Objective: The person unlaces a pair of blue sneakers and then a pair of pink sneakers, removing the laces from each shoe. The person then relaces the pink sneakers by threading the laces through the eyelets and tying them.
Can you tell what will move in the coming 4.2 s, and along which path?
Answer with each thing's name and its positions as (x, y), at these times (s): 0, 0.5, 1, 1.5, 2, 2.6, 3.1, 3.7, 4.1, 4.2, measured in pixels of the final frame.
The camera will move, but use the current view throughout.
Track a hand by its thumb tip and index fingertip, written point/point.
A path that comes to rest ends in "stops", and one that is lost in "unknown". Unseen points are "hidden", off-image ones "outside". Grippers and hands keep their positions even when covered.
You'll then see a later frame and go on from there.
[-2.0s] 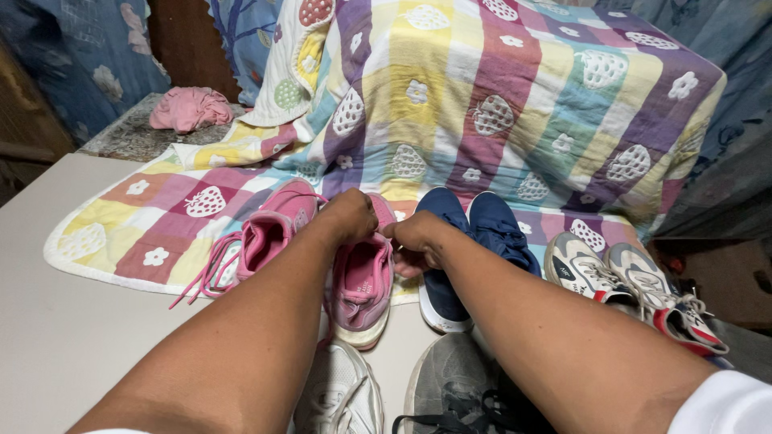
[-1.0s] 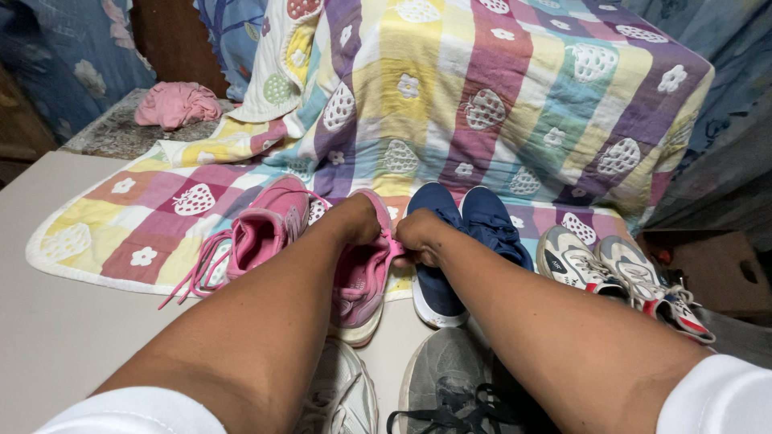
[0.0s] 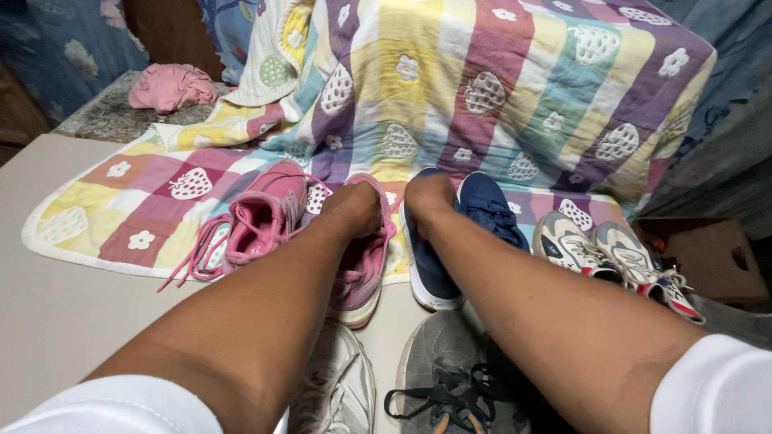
pink shoelace: (392, 215) (388, 219) (391, 206) (386, 179) (342, 212) (341, 212) (340, 211) (344, 201) (395, 187) (392, 184)
left hand: (376, 224)/(366, 214) (377, 220)/(371, 208) (375, 202)/(353, 176) (375, 196)/(370, 181) (277, 176)/(261, 168) (279, 198)/(272, 200) (291, 179)/(284, 171) (343, 151)/(333, 146) (360, 197)/(349, 168) (361, 203)/(348, 170)
right hand: (418, 184)/(411, 189) (401, 190)/(394, 198) (408, 187)/(407, 190) (408, 143)/(409, 149) (402, 178)/(401, 183) (397, 186)/(397, 193) (396, 191)/(391, 195) (403, 179)/(404, 185) (437, 117)/(438, 119) (430, 130)/(431, 129)

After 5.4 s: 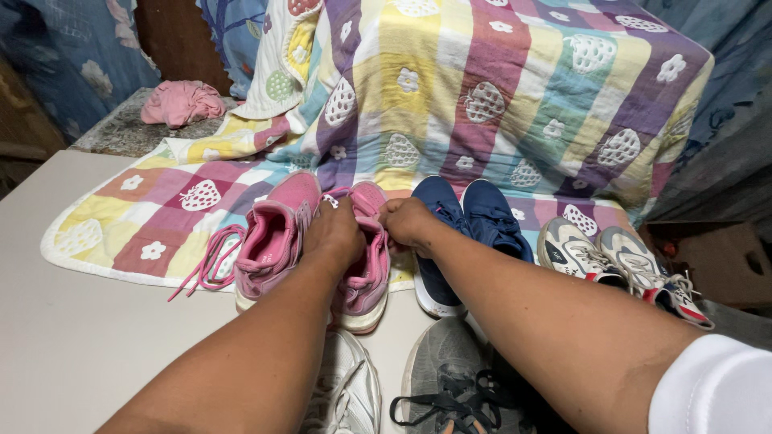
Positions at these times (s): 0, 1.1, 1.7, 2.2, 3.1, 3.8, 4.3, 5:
pink shoelace: (372, 223) (414, 192) (410, 215) (380, 212) (385, 221) (354, 248) (347, 244) (340, 238)
left hand: (356, 234)/(346, 206) (338, 234)/(329, 221) (356, 210)/(339, 201) (370, 150)/(376, 152) (341, 222)/(332, 234) (327, 226)/(332, 228) (329, 231)/(327, 236) (332, 232)/(337, 237)
right hand: (377, 218)/(374, 223) (497, 93)/(496, 85) (428, 90)/(424, 93) (387, 160)/(378, 163) (416, 72)/(414, 88) (351, 216)/(355, 217) (353, 218)/(350, 217) (359, 229)/(355, 227)

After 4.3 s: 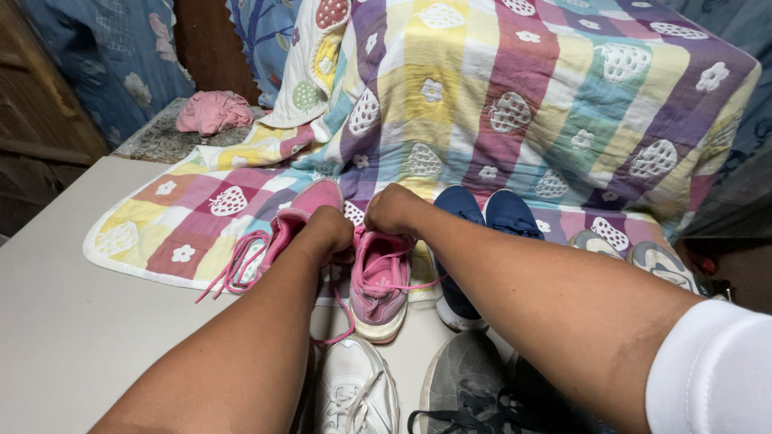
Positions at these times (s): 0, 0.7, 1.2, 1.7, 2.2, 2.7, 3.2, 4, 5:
pink shoelace: (368, 251) (362, 245) (356, 235) (362, 229) (364, 231) (363, 233) (366, 235) (366, 231) (361, 231)
left hand: (351, 238)/(349, 242) (354, 239)/(359, 244) (335, 201)/(326, 201) (341, 186)/(337, 190) (315, 182)/(307, 182) (317, 197)/(309, 201) (345, 242)/(343, 252) (352, 238)/(346, 234) (355, 215)/(342, 227)
right hand: (375, 226)/(371, 224) (380, 236)/(377, 234) (362, 230)/(382, 230) (365, 240)/(384, 230) (378, 240)/(380, 229) (376, 243)/(379, 231) (380, 241)/(383, 232) (389, 247)/(416, 224) (390, 248)/(406, 247)

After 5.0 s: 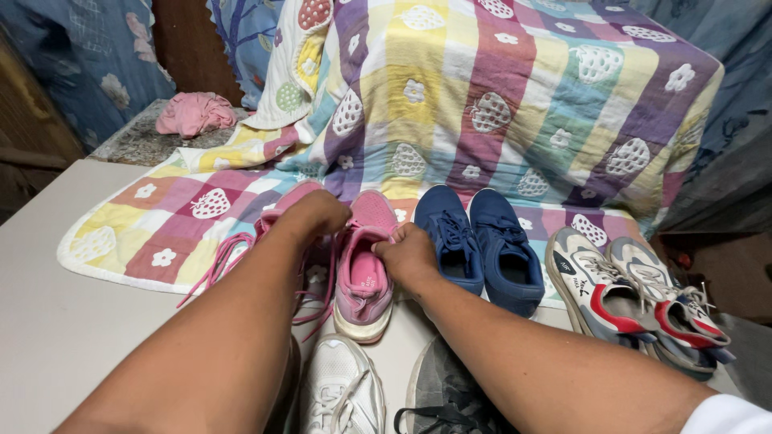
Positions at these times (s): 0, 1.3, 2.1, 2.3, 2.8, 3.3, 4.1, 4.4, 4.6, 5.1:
pink shoelace: (347, 230) (352, 191) (386, 196) (387, 197) (382, 235) (385, 237) (387, 239) (389, 240) (392, 240) (397, 232)
left hand: (341, 214)/(328, 227) (328, 127)/(332, 114) (385, 184)/(388, 180) (376, 177)/(372, 181) (367, 219)/(362, 217) (366, 228)/(354, 220) (380, 243)/(366, 228) (385, 236)/(379, 230) (382, 239)/(379, 216) (379, 237)/(320, 179)
right hand: (375, 246)/(391, 246) (356, 193)/(346, 187) (391, 189)/(388, 186) (395, 200)/(397, 199) (390, 239)/(385, 243) (398, 239)/(390, 242) (398, 239)/(391, 240) (397, 238)/(392, 235) (407, 233)/(401, 229) (441, 185)/(446, 173)

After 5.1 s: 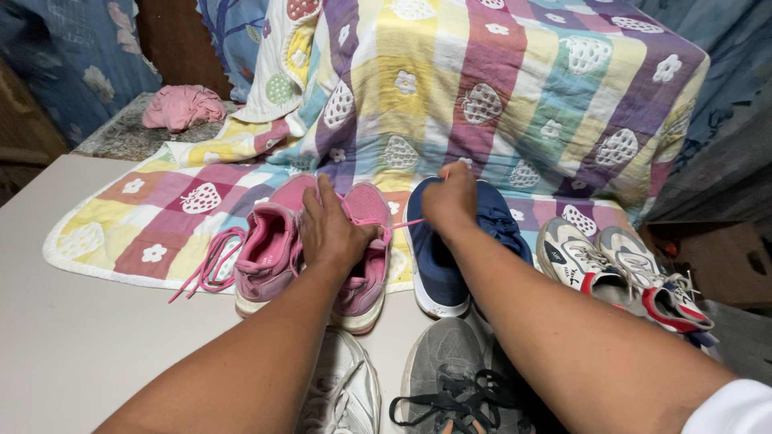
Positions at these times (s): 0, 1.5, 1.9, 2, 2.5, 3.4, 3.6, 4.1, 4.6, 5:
pink shoelace: (396, 225) (398, 225) (357, 222) (351, 220) (343, 229) (338, 242) (338, 239) (324, 214) (341, 222) (349, 218)
left hand: (379, 231)/(318, 172) (331, 211)/(329, 213) (332, 244)/(323, 245) (331, 237)/(323, 243) (326, 236)/(325, 245) (331, 228)/(335, 237) (344, 226)/(343, 234) (282, 130)/(275, 133) (307, 196)/(302, 189) (331, 217)/(338, 208)
right hand: (440, 178)/(445, 166) (465, 112)/(469, 100) (374, 176)/(370, 171) (359, 201)/(356, 197) (351, 226)/(341, 207) (348, 216)/(336, 200) (348, 229)/(343, 199) (348, 234)/(378, 183) (362, 246)/(393, 228) (363, 245)/(387, 242)

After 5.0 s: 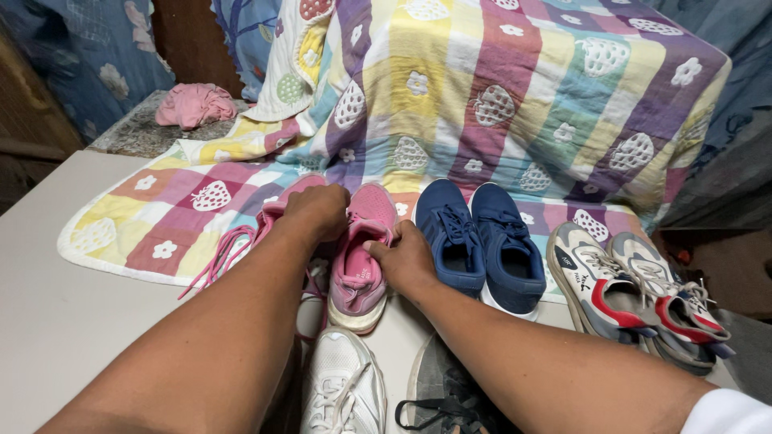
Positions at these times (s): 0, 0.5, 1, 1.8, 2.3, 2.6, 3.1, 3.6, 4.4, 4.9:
pink shoelace: (352, 218) (343, 184) (360, 164) (386, 192) (391, 207) (385, 239) (390, 242) (390, 244) (391, 238) (420, 211)
left hand: (334, 217)/(342, 208) (348, 103)/(356, 104) (336, 67)/(341, 54) (393, 177)/(394, 183) (385, 201)/(380, 197) (372, 227)/(366, 219) (383, 240)/(368, 228) (378, 235)/(372, 227) (378, 234)/(379, 229) (381, 230)/(365, 187)
right hand: (366, 246)/(390, 243) (383, 232)/(398, 220) (355, 176)/(353, 179) (396, 179)/(390, 172) (400, 216)/(397, 217) (386, 249)/(385, 252) (396, 247)/(391, 252) (394, 245)/(389, 251) (408, 235)/(400, 236) (489, 163)/(487, 158)

